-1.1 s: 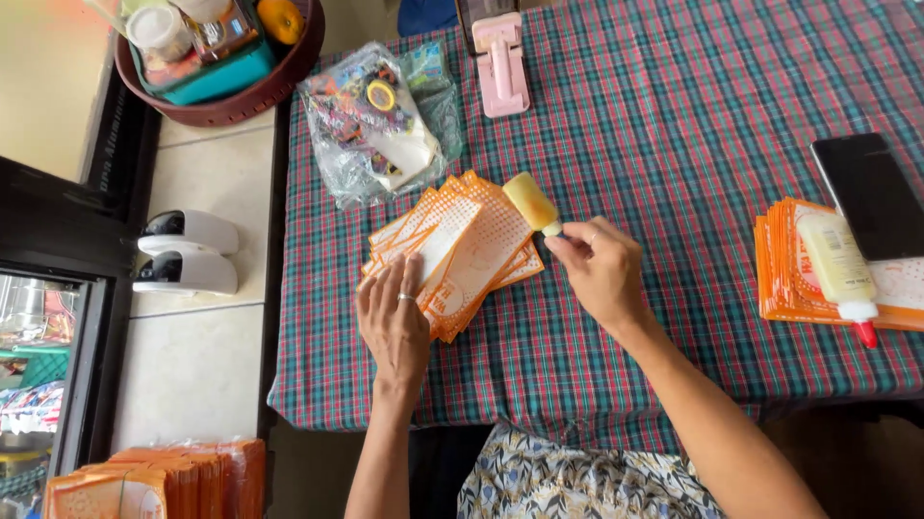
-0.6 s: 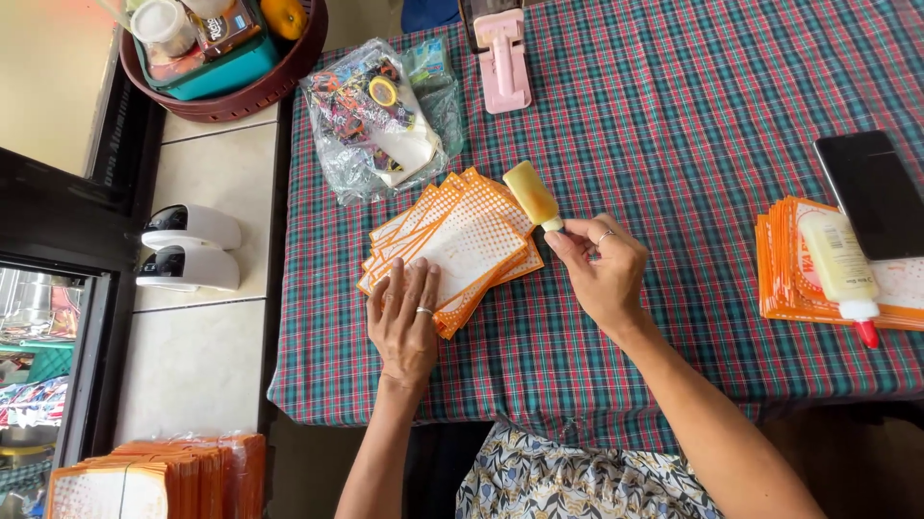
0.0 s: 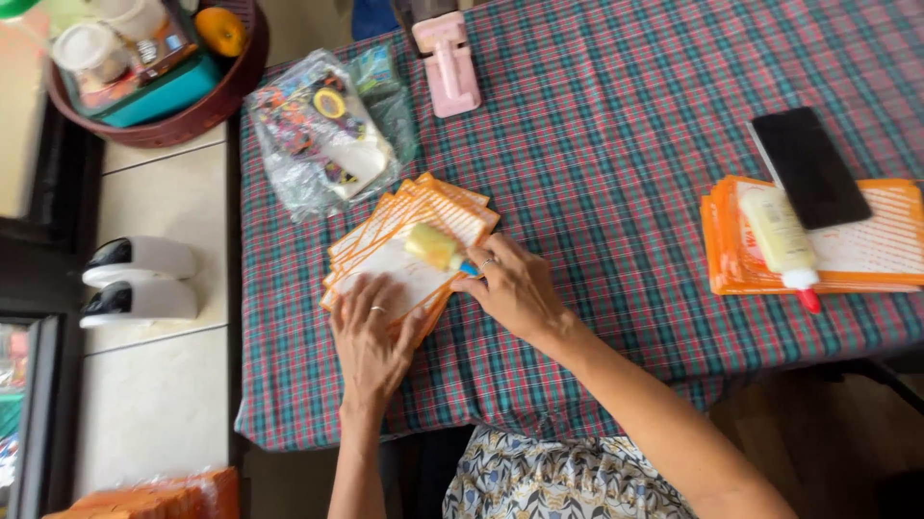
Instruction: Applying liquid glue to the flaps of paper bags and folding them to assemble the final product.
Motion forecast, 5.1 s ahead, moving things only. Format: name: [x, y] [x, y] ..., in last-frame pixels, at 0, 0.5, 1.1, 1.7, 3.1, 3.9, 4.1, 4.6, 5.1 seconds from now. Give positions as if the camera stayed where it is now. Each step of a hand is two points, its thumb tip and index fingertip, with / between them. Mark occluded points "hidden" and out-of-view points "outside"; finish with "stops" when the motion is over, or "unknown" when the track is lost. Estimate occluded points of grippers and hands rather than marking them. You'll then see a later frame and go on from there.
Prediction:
large glue bottle with red tip: [781, 238] [788, 236] outside outside [784, 243] stops
orange and white paper bag: [834, 238] [834, 238] [826, 235] [833, 272] [619, 319] [635, 327] stops
left hand: [423, 311]/[397, 287] [576, 275]/[580, 301] [750, 273]/[767, 249] [783, 292]/[765, 277] [584, 327]/[577, 320] [577, 357]/[587, 333] [556, 351]/[577, 334] [565, 367]/[545, 369] [568, 377]/[544, 369]
right hand: [455, 283]/[468, 254] [764, 258]/[817, 241] outside outside [703, 341]/[664, 310] [696, 349]/[676, 332] [615, 394]/[609, 375] [591, 404]/[578, 389] [590, 403]/[577, 390]

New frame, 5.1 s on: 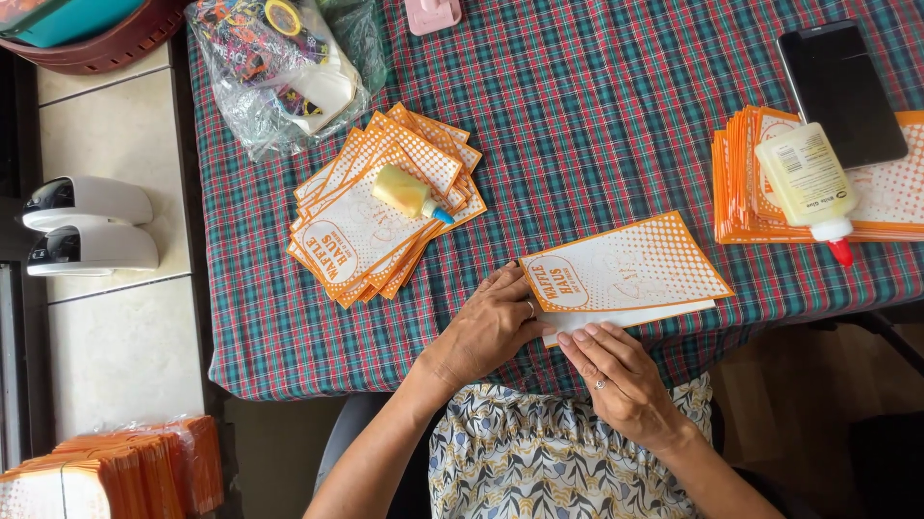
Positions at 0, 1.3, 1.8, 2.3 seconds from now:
left hand: [556, 329]/[530, 320] [555, 326]/[531, 321] [560, 338]/[537, 323] [560, 349]/[543, 318]

